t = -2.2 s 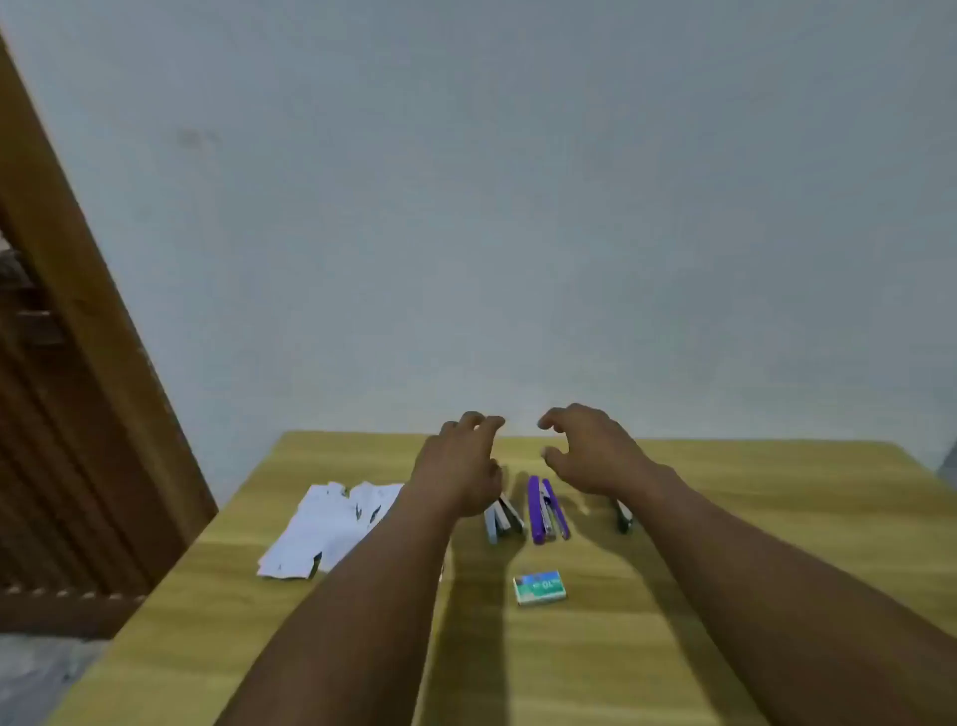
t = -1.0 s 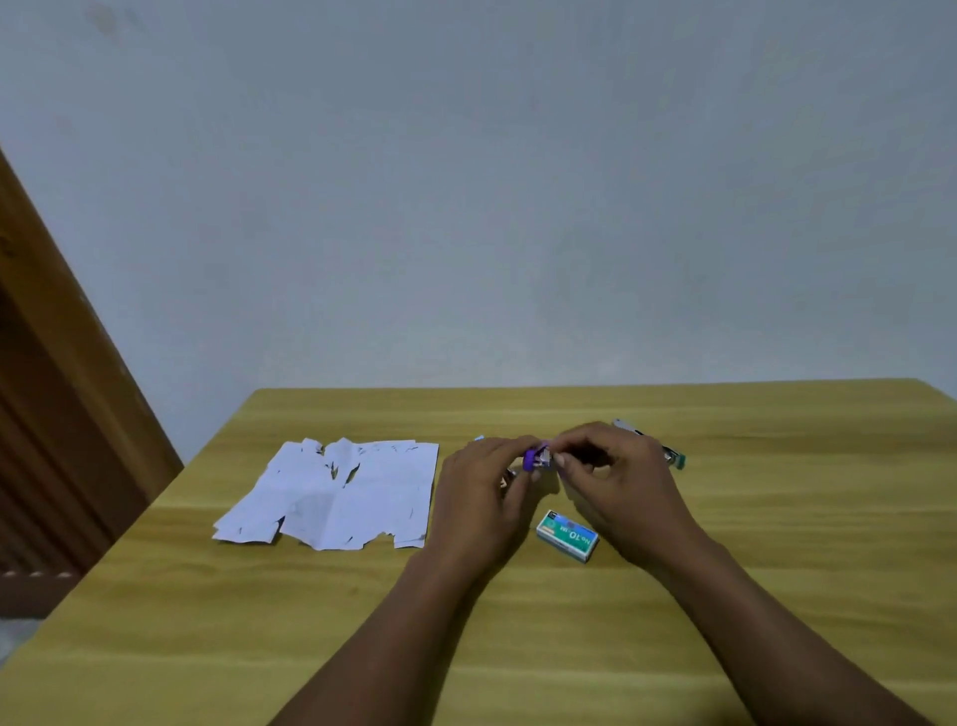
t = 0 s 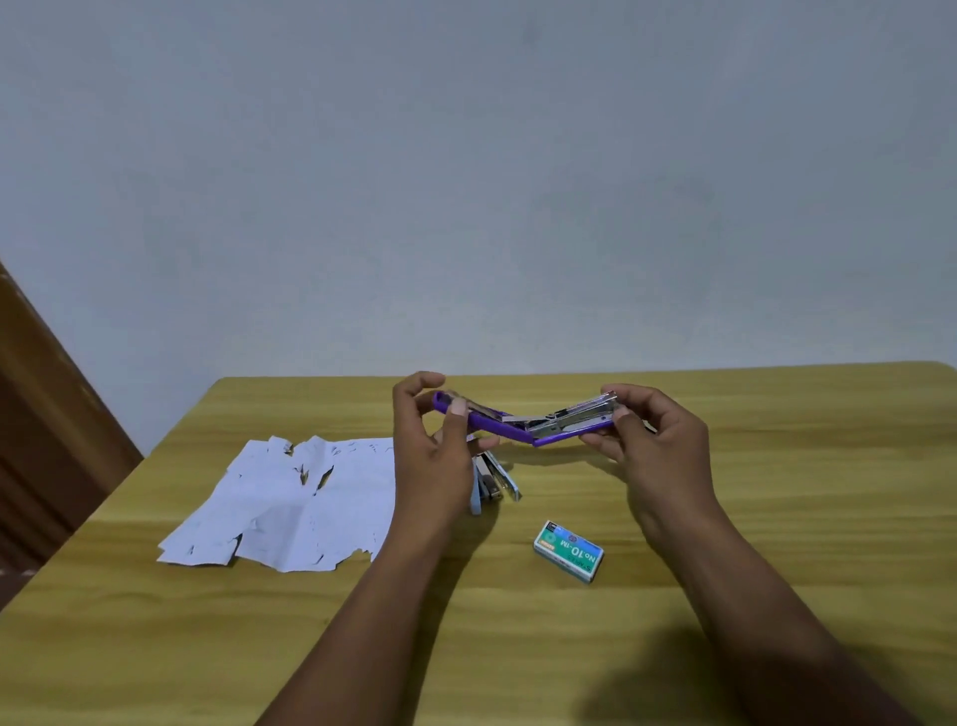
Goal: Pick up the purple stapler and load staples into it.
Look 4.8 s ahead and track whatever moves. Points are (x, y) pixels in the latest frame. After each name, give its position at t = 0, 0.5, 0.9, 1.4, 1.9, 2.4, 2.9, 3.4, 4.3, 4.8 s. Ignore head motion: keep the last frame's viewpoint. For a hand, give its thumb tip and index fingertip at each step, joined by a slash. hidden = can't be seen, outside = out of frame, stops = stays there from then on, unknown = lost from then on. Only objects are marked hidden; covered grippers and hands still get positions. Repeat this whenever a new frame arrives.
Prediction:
purple stapler: (529, 427) (540, 430) (544, 426) (582, 420) (566, 442) (539, 448) (528, 461) (535, 463) (537, 495) (547, 496)
left hand: (451, 402)/(446, 380) (519, 419)/(502, 425) (540, 437)/(517, 431) (516, 427)/(541, 419) (560, 465)/(542, 443) (542, 473)/(533, 456) (522, 482)/(517, 473) (528, 475)/(530, 456) (532, 523)/(528, 484) (540, 513)/(547, 485)
right hand: (620, 410)/(602, 395) (603, 412)/(595, 403) (599, 416)/(591, 395) (626, 421)/(578, 413) (616, 414)/(580, 416) (597, 384)/(563, 403) (573, 405)/(563, 412) (607, 432)/(577, 419) (572, 461)/(561, 465) (581, 461)/(573, 440)

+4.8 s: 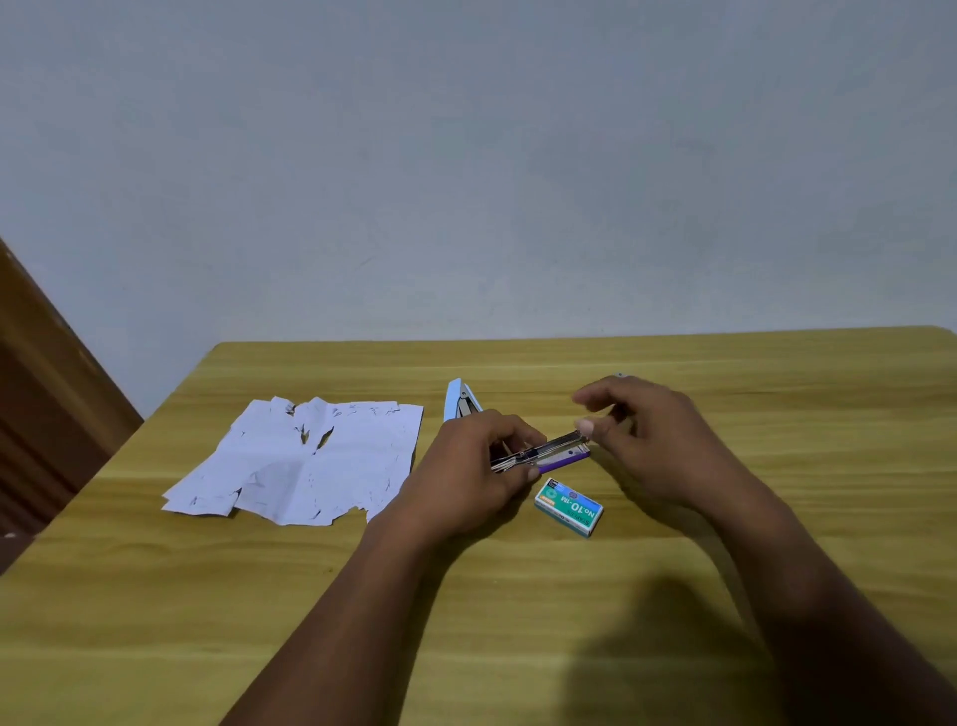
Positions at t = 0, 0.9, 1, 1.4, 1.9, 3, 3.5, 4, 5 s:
purple stapler: (544, 454) (548, 458) (550, 458) (552, 457) (553, 459) (545, 459) (547, 460) (534, 465) (527, 466)
small staple box: (568, 506) (575, 496) (580, 494) (596, 498) (584, 497) (595, 502) stops
left hand: (537, 469)/(545, 443) (551, 506)/(554, 478) (556, 510)/(557, 477) (562, 514)/(555, 483) (560, 515)/(559, 478) (556, 505)/(535, 448) (531, 479)/(528, 440) (530, 479)/(528, 448) (497, 494)/(492, 461)
right hand: (578, 419)/(571, 399) (586, 513)/(570, 463) (592, 510)/(578, 464) (625, 510)/(607, 467) (595, 480)/(583, 445) (596, 407)/(575, 397) (566, 414)/(566, 403) (565, 448)/(559, 441) (577, 465)/(582, 451)

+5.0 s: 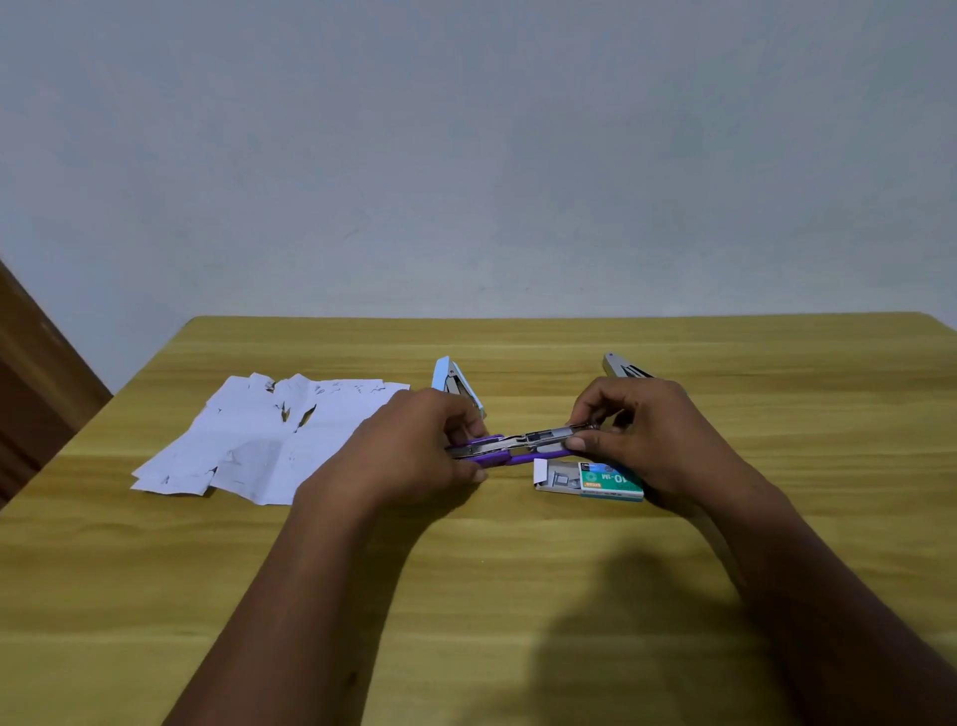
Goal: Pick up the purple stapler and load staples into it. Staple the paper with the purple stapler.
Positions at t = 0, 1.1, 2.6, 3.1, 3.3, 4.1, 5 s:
purple stapler: (517, 446) (523, 437) (570, 401) (470, 487) (465, 484) (534, 469) (507, 580)
torn white paper: (272, 439) (272, 439) (256, 441) (325, 498) (329, 494) (339, 415) (346, 381)
left hand: (486, 474)/(482, 441) (529, 460)/(519, 434) (378, 471)/(358, 446) (295, 498)/(301, 496) (307, 464)/(316, 475) (369, 441)/(382, 400) (403, 436)/(384, 434)
right hand: (569, 446)/(574, 431) (553, 468)/(544, 418) (561, 323)/(521, 364) (393, 435)/(407, 451) (399, 458)/(413, 436) (460, 415)/(488, 412) (461, 493)/(447, 530)

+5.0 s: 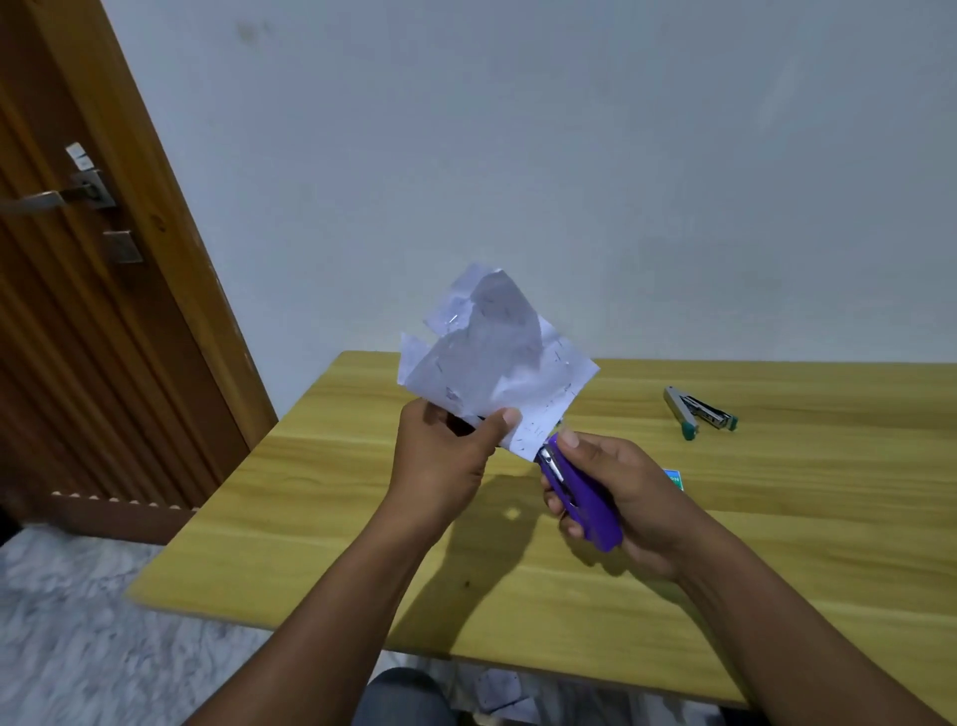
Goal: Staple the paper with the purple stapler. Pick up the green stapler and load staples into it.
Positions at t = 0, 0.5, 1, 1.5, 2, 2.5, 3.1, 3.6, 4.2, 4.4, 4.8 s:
purple stapler: (580, 494) (586, 499) (598, 397) (628, 432) stops
green and silver stapler: (697, 412) (697, 412) (697, 412) (680, 399) (640, 419) (588, 408) (617, 415) (625, 432) (628, 445) (627, 448) (618, 444)
torn white paper: (495, 362) (511, 373) (434, 417) (456, 399) (456, 421) stops
left hand: (513, 414)/(502, 409) (520, 405)/(514, 407) (463, 432)/(418, 432) (482, 414)/(428, 363) (623, 430)/(609, 422) (566, 397)/(545, 387) (592, 436)/(623, 399) (614, 442)/(645, 405) (620, 455)/(621, 442) (623, 448)/(612, 438) (598, 453)/(580, 456)
right hand: (553, 436)/(541, 471) (537, 438)/(538, 451) (596, 412)/(624, 421) (696, 418)/(700, 409) (647, 371)/(626, 421) (657, 413)/(645, 403) (657, 395)/(640, 388) (652, 412)/(631, 407) (651, 428)/(627, 419) stops

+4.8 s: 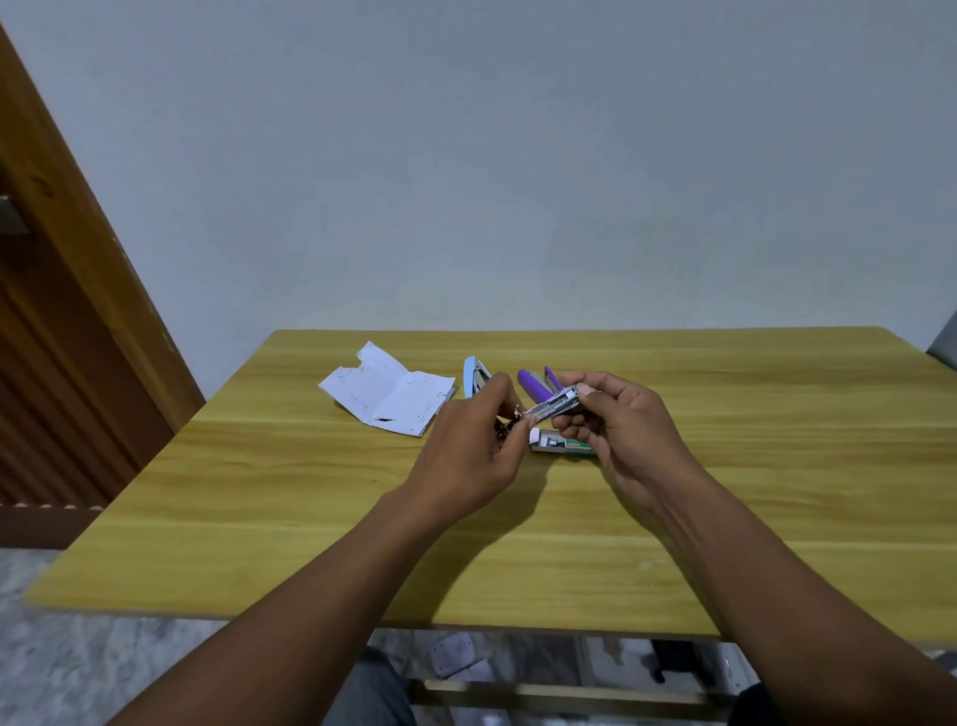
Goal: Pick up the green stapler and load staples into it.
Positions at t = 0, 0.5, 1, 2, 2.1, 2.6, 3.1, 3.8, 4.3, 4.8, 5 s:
green and silver stapler: (547, 407) (552, 410) (550, 409) (553, 394) (553, 395) (551, 396) (556, 387) (496, 434) (502, 439) stops
left hand: (532, 418)/(514, 421) (537, 427)/(525, 427) (544, 422)/(530, 421) (535, 405)/(523, 401) (535, 410)/(523, 404) (528, 408)/(524, 400) (532, 393)/(530, 406) (484, 440)/(469, 445) (494, 444)/(474, 450) stops
right hand: (577, 390)/(557, 382) (587, 400)/(558, 388) (584, 397)/(558, 383) (566, 397)/(566, 379) (564, 397)/(566, 378) (570, 390)/(568, 379) (582, 378)/(553, 376) (572, 395)/(563, 405) (543, 431)/(545, 445) stops

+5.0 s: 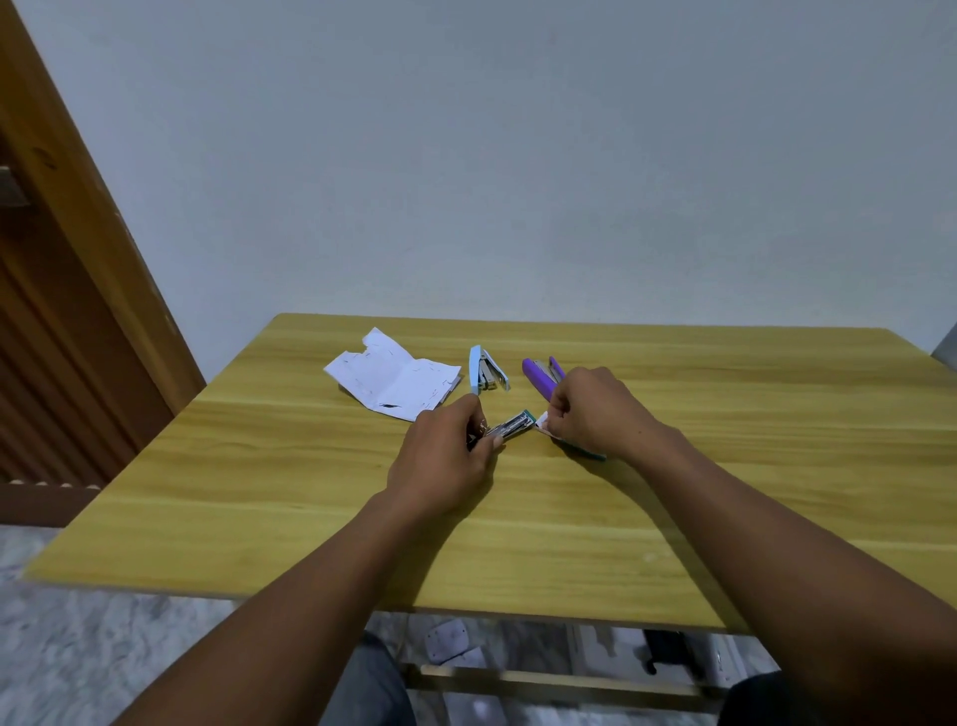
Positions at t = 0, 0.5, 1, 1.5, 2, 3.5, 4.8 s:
green and silver stapler: (511, 427) (509, 426) (508, 429) (503, 435) (493, 444) (487, 446) hidden
left hand: (500, 432)/(478, 438) (499, 433)/(477, 437) (501, 433)/(478, 436) (496, 450)/(468, 444) (481, 461)/(462, 450) (483, 460)/(463, 451) (475, 453)/(465, 449)
right hand: (543, 423)/(554, 430) (546, 423)/(549, 429) (553, 412)/(555, 420) (525, 398)/(526, 406) (498, 425)/(504, 419) (505, 447)/(492, 436) (457, 427)/(461, 433)

